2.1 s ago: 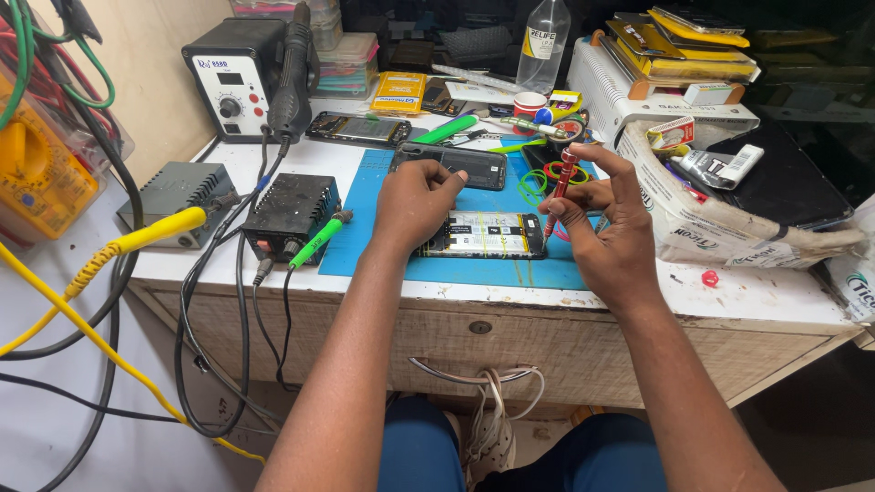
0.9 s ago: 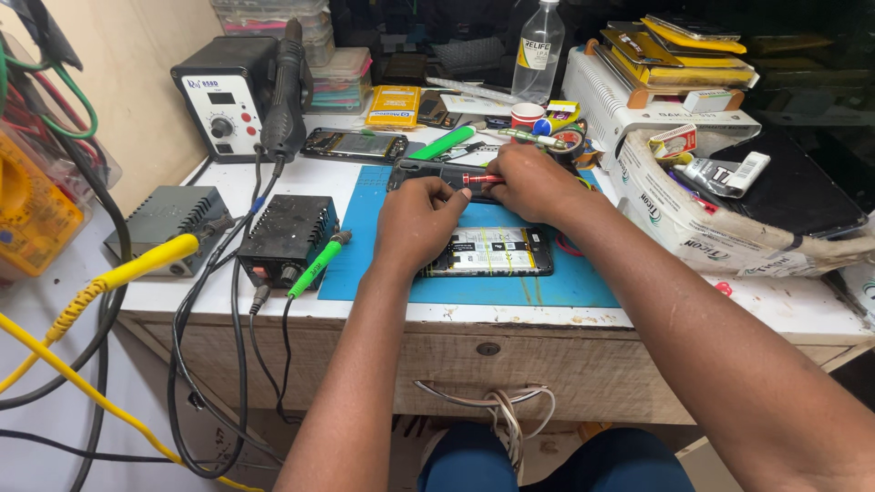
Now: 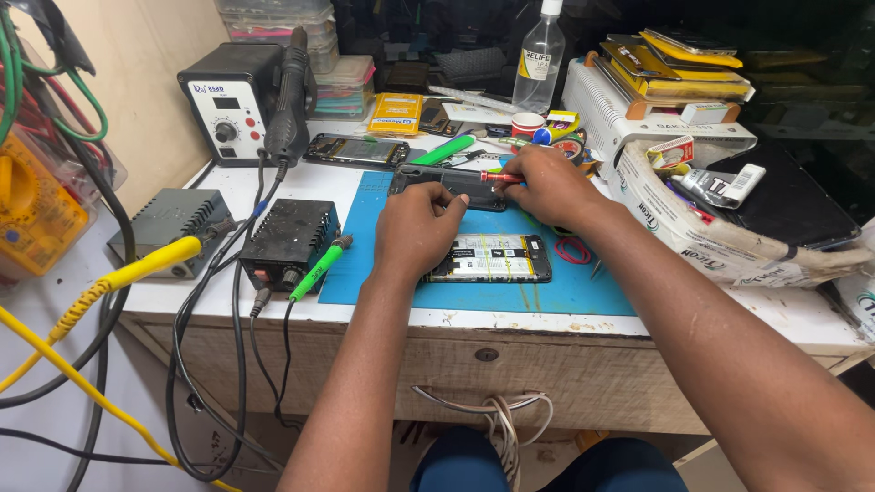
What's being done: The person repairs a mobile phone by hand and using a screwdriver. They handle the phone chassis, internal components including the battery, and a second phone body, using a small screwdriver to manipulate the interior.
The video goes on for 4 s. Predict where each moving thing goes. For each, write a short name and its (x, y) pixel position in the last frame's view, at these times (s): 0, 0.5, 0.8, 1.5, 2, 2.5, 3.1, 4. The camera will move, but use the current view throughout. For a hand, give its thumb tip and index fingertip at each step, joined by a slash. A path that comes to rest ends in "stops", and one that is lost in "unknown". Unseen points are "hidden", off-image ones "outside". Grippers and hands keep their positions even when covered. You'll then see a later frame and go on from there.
small red screwdriver: (503, 178) (494, 182) (500, 164) (490, 181) (573, 169) (567, 183) (565, 195) (542, 220)
left hand: (465, 200)/(452, 211) (463, 202)/(451, 211) (464, 202)/(452, 212) (470, 206)/(455, 213) (526, 288)/(476, 235) (527, 286)/(489, 216) (528, 286)/(489, 220) (527, 287)/(478, 236)
right hand: (502, 193)/(508, 186) (491, 196)/(505, 190) (499, 176)/(514, 174) (491, 195)/(496, 180) (568, 175)/(565, 169) (561, 199)/(558, 187) (561, 207)/(551, 197) (552, 231)/(535, 220)

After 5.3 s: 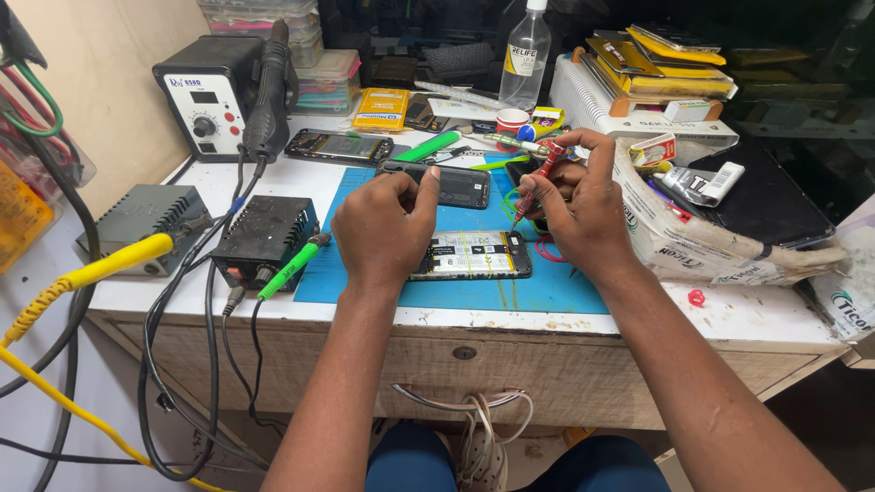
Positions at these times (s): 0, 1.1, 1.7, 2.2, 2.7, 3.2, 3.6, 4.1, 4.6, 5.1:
small red screwdriver: (535, 184) (519, 182) (520, 179) (518, 179) (524, 181) (520, 179) (523, 181) (499, 212) (505, 211) (526, 144)
left hand: (433, 173)/(417, 208) (409, 190)/(397, 209) (410, 190)/(397, 210) (410, 188)/(396, 208) (411, 191)/(397, 210) (409, 186)/(394, 205) (409, 188)/(394, 206) (409, 187)/(395, 206) (409, 188)/(397, 209) (404, 185)/(390, 209)
right hand: (533, 177)/(561, 144) (508, 195)/(534, 145) (504, 199)/(531, 144) (516, 189)/(532, 137) (510, 196)/(538, 144) (512, 193)/(533, 143) (514, 194)/(546, 139) (478, 279)/(494, 228) (481, 283)/(495, 228) (505, 167)/(518, 161)

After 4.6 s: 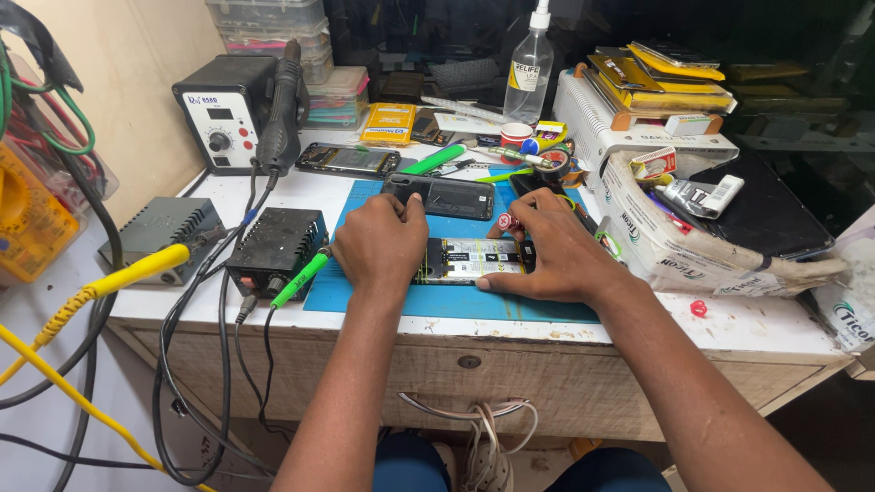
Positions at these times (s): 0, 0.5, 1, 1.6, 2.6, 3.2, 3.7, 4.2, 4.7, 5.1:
small red screwdriver: (507, 223) (527, 159) (497, 201) (485, 202) (458, 233) (461, 204) (473, 186) (460, 197) (448, 199) (448, 198)
right hand: (484, 293)/(498, 239) (507, 181)/(520, 175) (487, 211)/(492, 200) (487, 215)/(490, 205) (455, 249)/(451, 238) (464, 217)/(452, 207) (464, 191)/(489, 148) (450, 204)/(475, 164) (437, 219)/(453, 158) (436, 228)/(452, 156)

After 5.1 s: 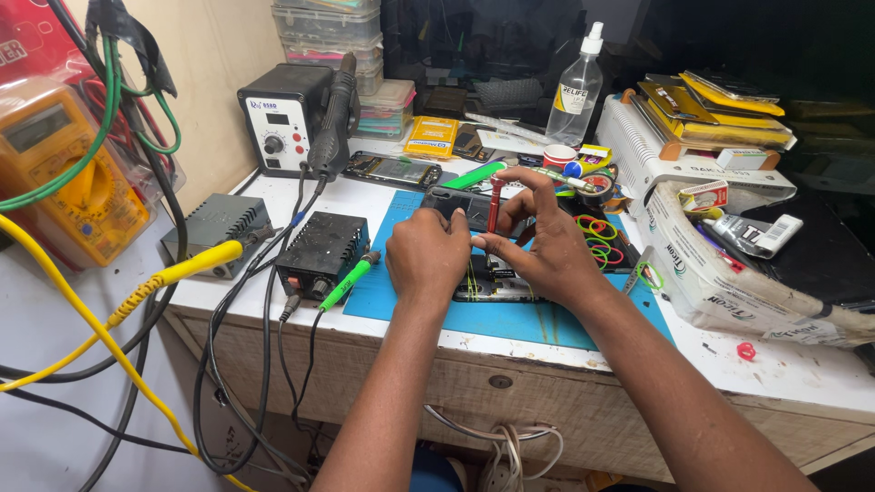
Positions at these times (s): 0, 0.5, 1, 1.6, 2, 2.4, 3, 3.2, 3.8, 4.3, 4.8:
small red screwdriver: (494, 215) (495, 212) (495, 213) (563, 126) (535, 205) (524, 212) (519, 215) (525, 197) (520, 217) (525, 198) (538, 173)
right hand: (478, 243)/(501, 174) (491, 226)/(508, 175) (485, 233)/(511, 177) (555, 146)/(555, 136) (523, 221)/(527, 210) (521, 229)/(522, 212) (518, 229)/(520, 214) (524, 213)/(527, 199) (518, 230)/(523, 216) (520, 209)/(533, 200) (528, 183)/(539, 178)

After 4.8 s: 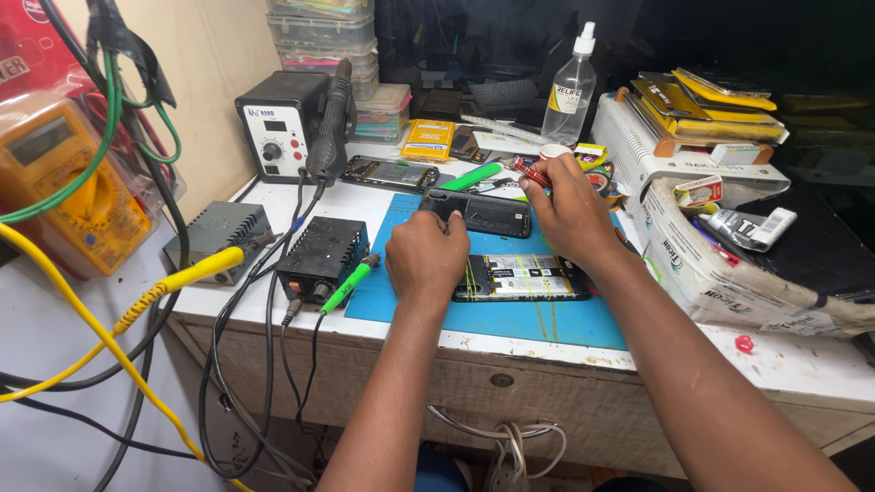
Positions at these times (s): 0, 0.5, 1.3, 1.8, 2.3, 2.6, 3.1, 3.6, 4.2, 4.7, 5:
small red screwdriver: (535, 174) (505, 276) (502, 280) (533, 217) (513, 236) (510, 238) (498, 244) stops
right hand: (525, 185)/(535, 179) (520, 291)/(498, 279) (513, 291)/(496, 282) (522, 219)/(561, 187) (499, 242)/(534, 203) (496, 243)/(530, 203) (483, 252)/(510, 205) (492, 247)/(507, 210) stops

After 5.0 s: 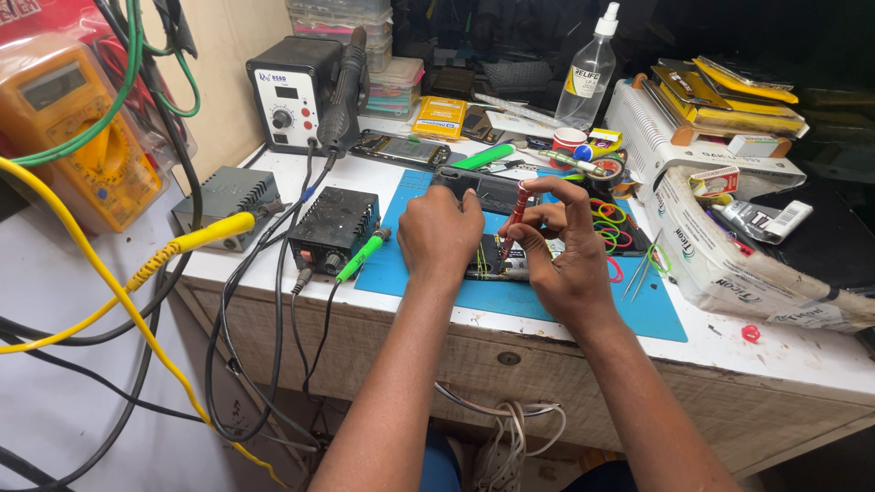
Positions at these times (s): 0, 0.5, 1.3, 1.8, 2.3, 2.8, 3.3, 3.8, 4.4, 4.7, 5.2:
small red screwdriver: (515, 219) (554, 133) (532, 203) (535, 194) (524, 194) (525, 197) (537, 191) (542, 181) (538, 197) (535, 195) (528, 197)
left hand: (471, 194)/(458, 218) (473, 193)/(457, 214) (475, 195)/(461, 216) (475, 193)/(461, 215) (475, 193)/(460, 213) (464, 187)/(454, 209) (465, 188)/(456, 210) (464, 189)/(455, 211) (465, 180)/(454, 208) (456, 153)/(451, 210) (459, 154)/(452, 210)
right hand: (506, 231)/(534, 186) (544, 154)/(549, 138) (535, 212)/(522, 200) (530, 207)/(530, 191) (520, 207)/(520, 196) (521, 208)/(523, 196) (532, 203)/(536, 190) (536, 196)/(539, 180) (531, 210)/(529, 194) (528, 209)/(526, 193) (522, 209)/(523, 199)

